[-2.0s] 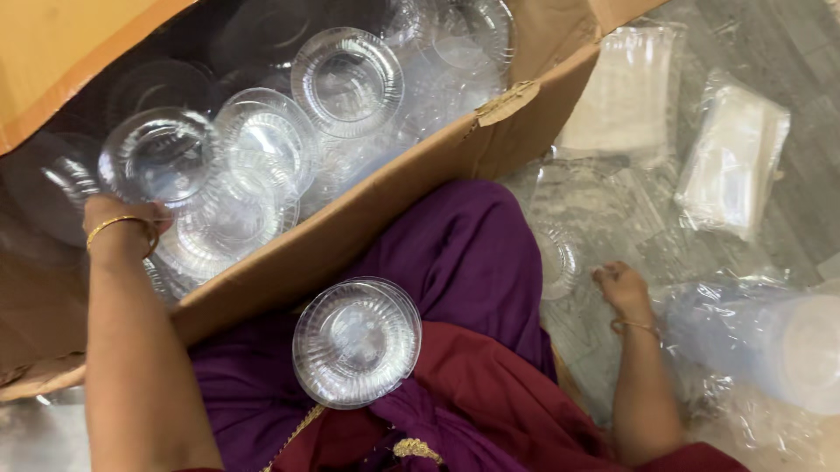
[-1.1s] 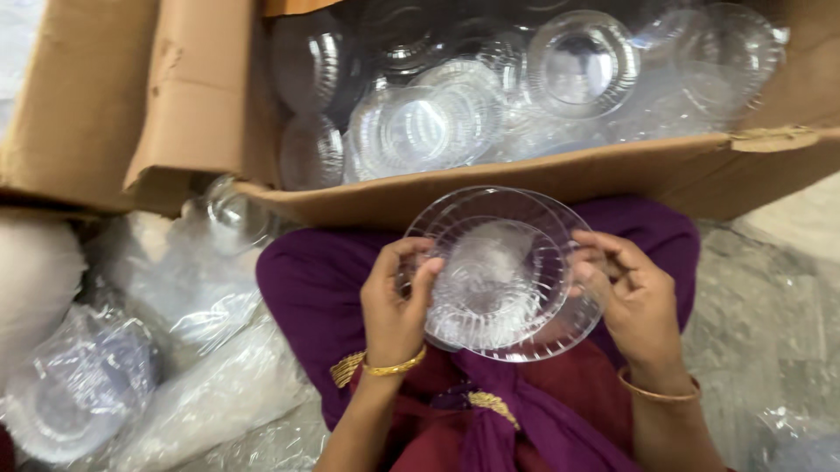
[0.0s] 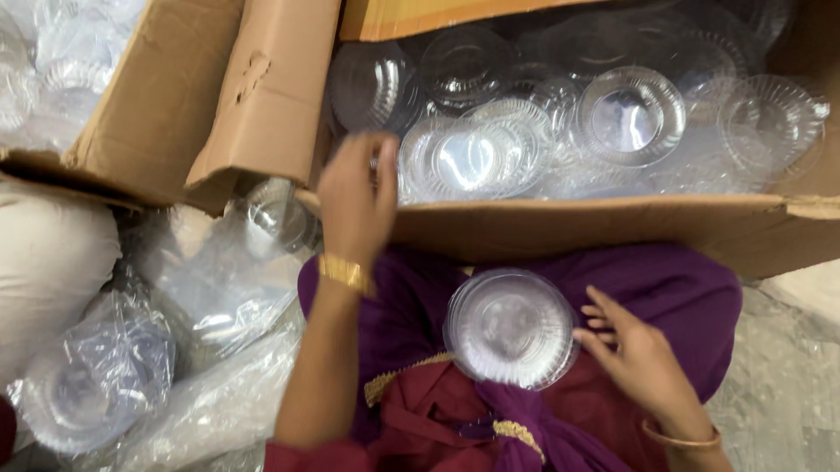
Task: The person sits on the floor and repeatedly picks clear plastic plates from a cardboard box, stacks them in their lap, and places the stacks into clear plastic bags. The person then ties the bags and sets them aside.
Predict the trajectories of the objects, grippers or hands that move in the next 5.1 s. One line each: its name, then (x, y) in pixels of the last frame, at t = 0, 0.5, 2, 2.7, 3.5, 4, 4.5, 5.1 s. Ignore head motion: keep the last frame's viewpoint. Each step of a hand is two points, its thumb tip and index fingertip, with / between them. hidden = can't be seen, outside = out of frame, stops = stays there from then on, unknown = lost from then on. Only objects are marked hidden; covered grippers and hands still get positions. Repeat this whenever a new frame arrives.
clear plastic plate: hidden hidden (592, 332) (540, 311) (516, 304) (517, 348) hidden hidden
clear plastic plate: hidden hidden (609, 343) (627, 318) (646, 326) (631, 333) (567, 310) (631, 336)
clear plastic plate: hidden hidden (625, 349) (686, 344) (729, 359) (717, 363) (786, 354) (674, 349)
left hand: (390, 144)/(391, 142) (380, 150)/(368, 152) (508, 323)/(519, 294) (459, 294)/(483, 285) (435, 295)/(455, 279) (513, 319)/(515, 284) (495, 306)/(505, 300) (544, 322)/(557, 314)
right hand: (588, 328)/(595, 289) (615, 324)/(618, 294) (684, 343)/(673, 327) (737, 343)/(725, 337) (778, 361)/(765, 354) (763, 361)/(750, 346) (824, 366)/(814, 360) (724, 342)/(726, 321)

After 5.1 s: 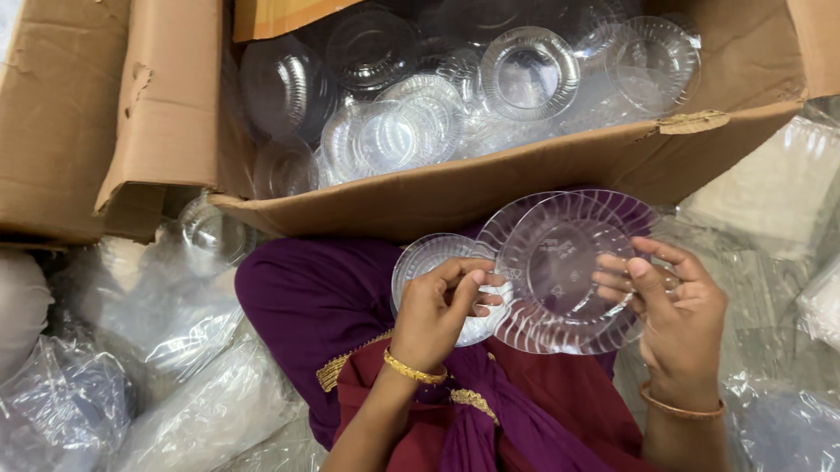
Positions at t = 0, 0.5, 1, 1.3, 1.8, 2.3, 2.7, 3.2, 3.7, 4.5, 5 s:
clear plastic plate: (558, 271) (461, 272) hidden hidden hidden hidden hidden hidden hidden hidden hidden
clear plastic plate: (584, 270) (618, 259) (522, 285) (528, 266) (439, 285) hidden hidden hidden hidden hidden hidden
clear plastic plate: hidden hidden hidden hidden hidden hidden (291, 84) (491, 260) (458, 295) hidden hidden
clear plastic plate: hidden hidden hidden hidden hidden hidden hidden hidden hidden (497, 193) (467, 276)
clear plastic plate: hidden hidden hidden hidden hidden hidden hidden hidden hidden (513, 193) (497, 263)
left hand: (476, 274)/(490, 265) (398, 265)/(394, 242) (452, 280)/(462, 249) (425, 262)/(425, 231) (380, 190)/(387, 174) (332, 79)/(250, 24) (293, 85)/(264, 32) (419, 238)/(434, 231) (401, 122)/(388, 106) (417, 198)/(428, 188) (400, 303)/(395, 242)
right hand: (639, 260)/(640, 241) (681, 247)/(676, 236) (594, 264)/(584, 245) (588, 245)/(584, 227) (537, 185)/(536, 162) (555, 223)/(557, 202) (565, 225)/(565, 203) (531, 247)/(535, 212) (529, 291)/(534, 255) (594, 259)/(551, 243) (541, 273)/(523, 255)

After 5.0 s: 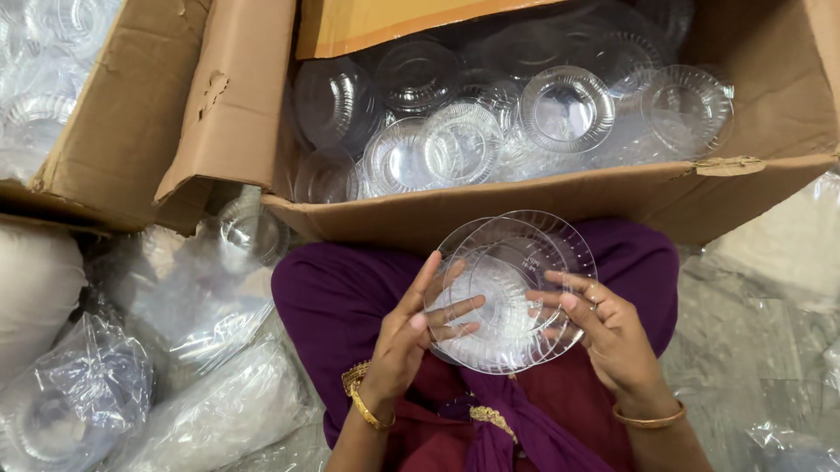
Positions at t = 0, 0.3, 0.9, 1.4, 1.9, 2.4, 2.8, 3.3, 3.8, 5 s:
clear plastic plate: (496, 295) (369, 263) (482, 313) hidden hidden hidden hidden hidden hidden hidden
clear plastic plate: (525, 286) (572, 269) (495, 313) hidden hidden hidden hidden hidden hidden hidden
clear plastic plate: (567, 109) (567, 109) (567, 109) (562, 109) (515, 102) (460, 156) (424, 158) (514, 280) (532, 340) (729, 311)
clear plastic plate: hidden hidden hidden hidden hidden hidden (414, 162) (511, 285) (515, 324) (515, 367)
clear plastic plate: hidden hidden hidden hidden hidden hidden (411, 167) (509, 276) (493, 295) (547, 324)
left hand: (435, 314)/(434, 256) (310, 282)/(280, 244) (419, 262)/(424, 245) (447, 269)/(458, 257) (450, 266)/(461, 259) (449, 265)/(461, 259) (444, 262)/(456, 255) (444, 303)/(456, 249) (455, 310)/(443, 273) (488, 332)/(490, 300)
right hand: (569, 298)/(551, 280) (595, 288)/(595, 262) (634, 266)/(634, 246) (559, 89)/(565, 56) (526, 70)/(529, 63) (467, 130)/(470, 106) (444, 123)/(447, 111) (580, 246)/(587, 215) (582, 310)/(577, 283) outside/(826, 340)

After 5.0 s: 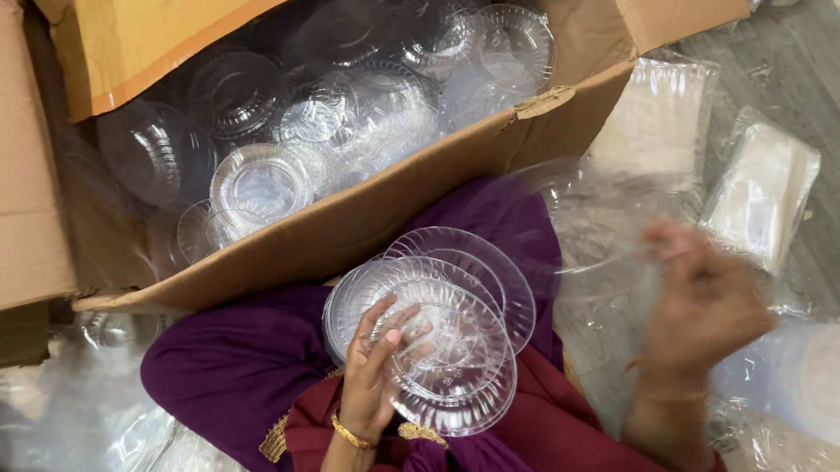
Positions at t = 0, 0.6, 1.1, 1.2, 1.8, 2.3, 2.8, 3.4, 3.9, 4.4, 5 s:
clear plastic plate: (436, 354) (439, 328) (377, 346) (360, 348) (360, 340) (380, 327) (286, 332) (393, 305) hidden hidden hidden
clear plastic plate: (459, 296) (447, 285) (435, 289) (447, 266) (436, 261) (414, 296) (416, 298) hidden hidden hidden hidden
clear plastic plate: hidden hidden hidden hidden hidden hidden hidden (285, 116) (318, 107) (330, 103) (336, 277)
clear plastic plate: hidden hidden hidden hidden hidden (426, 31) (426, 31) (426, 31) (425, 14) (353, 48) (491, 196)
left hand: (396, 333)/(394, 298) (392, 316)/(388, 292) (323, 346)/(329, 319) (301, 355)/(306, 330) (298, 344)/(299, 306) (307, 328)/(317, 299) (214, 359)/(212, 322) (322, 294)/(302, 261) (340, 127)/(340, 102) (318, 59)/(298, 31) (269, 286)/(284, 266)
right hand: (680, 237)/(664, 236) (577, 214)/(576, 204) (470, 268)/(466, 262) (485, 247)/(479, 248) (480, 254)/(464, 245) (443, 300)/(433, 282) (487, 252)/(484, 232) (506, 216)/(502, 201) (413, 71)/(378, 10) (407, 33)/outside (560, 164)/(561, 150)

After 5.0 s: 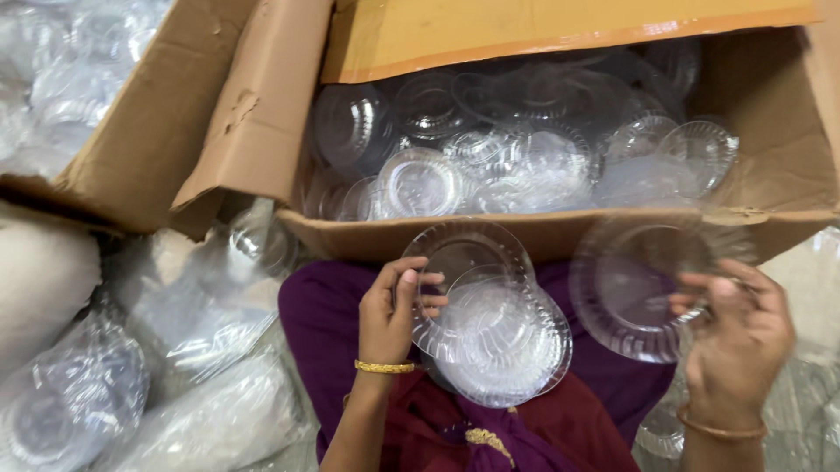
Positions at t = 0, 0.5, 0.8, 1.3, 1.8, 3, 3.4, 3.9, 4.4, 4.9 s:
stack of clear plastic plates: (501, 337) (501, 337) (495, 335) (475, 366) (493, 363) (622, 378) (420, 404) (398, 420) (392, 426) (392, 426)
clear plastic plate: (467, 288) (501, 336) hidden hidden hidden hidden hidden hidden hidden hidden
clear plastic plate: (656, 282) (506, 333) hidden hidden hidden hidden hidden hidden hidden hidden
small clear plastic plate: hidden hidden hidden hidden hidden hidden hidden (433, 372) (471, 320) (471, 319)
left hand: (410, 270)/(423, 260) (450, 298)/(451, 278) (445, 281)/(442, 269) (445, 350)/(427, 308) (468, 383)/(437, 314) (565, 367)/(580, 319) (382, 389)/(380, 330) (365, 383)/(362, 357) (331, 350)/(326, 335) (417, 346)/(400, 326)
right hand: (719, 282)/(724, 270) (607, 312)/(600, 299) (536, 338)/(550, 318) (498, 373)/(505, 337) (529, 383)/(529, 319) (637, 400)/(672, 354) (454, 418)/(451, 359) (480, 369)/(470, 356) (530, 336)/(527, 309) (554, 336)/(550, 314)

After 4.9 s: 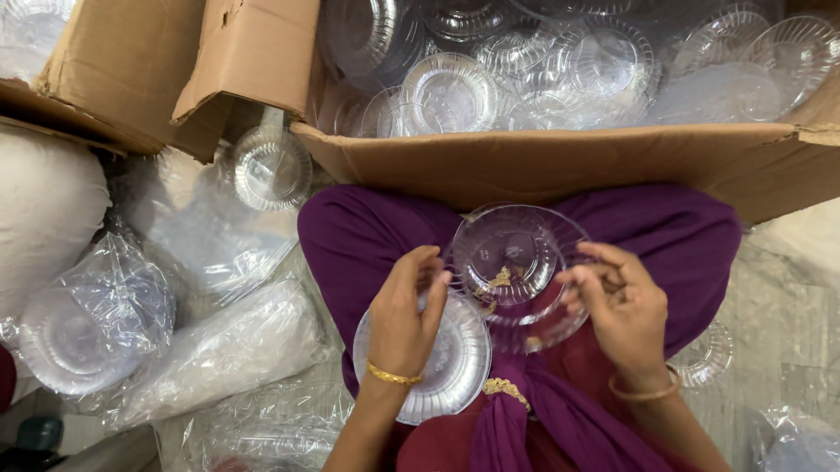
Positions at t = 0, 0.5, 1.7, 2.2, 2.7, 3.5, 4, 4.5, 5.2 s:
stack of clear plastic plates: (423, 355) (430, 343) (424, 341) (444, 337) (433, 352) (418, 360) (457, 350) (450, 341) (418, 353)
small clear plastic plate: (505, 254) (505, 254) (505, 254) (505, 254) (505, 254) (505, 254) (505, 254) (505, 254) (535, 236)
small clear plastic plate: hidden hidden (496, 300) (529, 242) (512, 249) (512, 249) (512, 249) (512, 249) (542, 231)
clear plastic plate: hidden hidden hidden hidden (464, 325) (817, 260) hidden hidden hidden
left hand: (447, 277)/(430, 256) (420, 272)/(414, 263) (462, 255)/(453, 254) (442, 278)/(432, 262) (423, 284)/(410, 278) (388, 335)/(396, 290) (448, 321)/(452, 272) (442, 309)/(444, 273) (431, 263)/(422, 228)
right hand: (592, 270)/(588, 247) (497, 312)/(489, 285) (572, 279)/(556, 263) (548, 271)/(561, 248) (520, 302)/(509, 290) outside (782, 331)/(793, 323) unknown

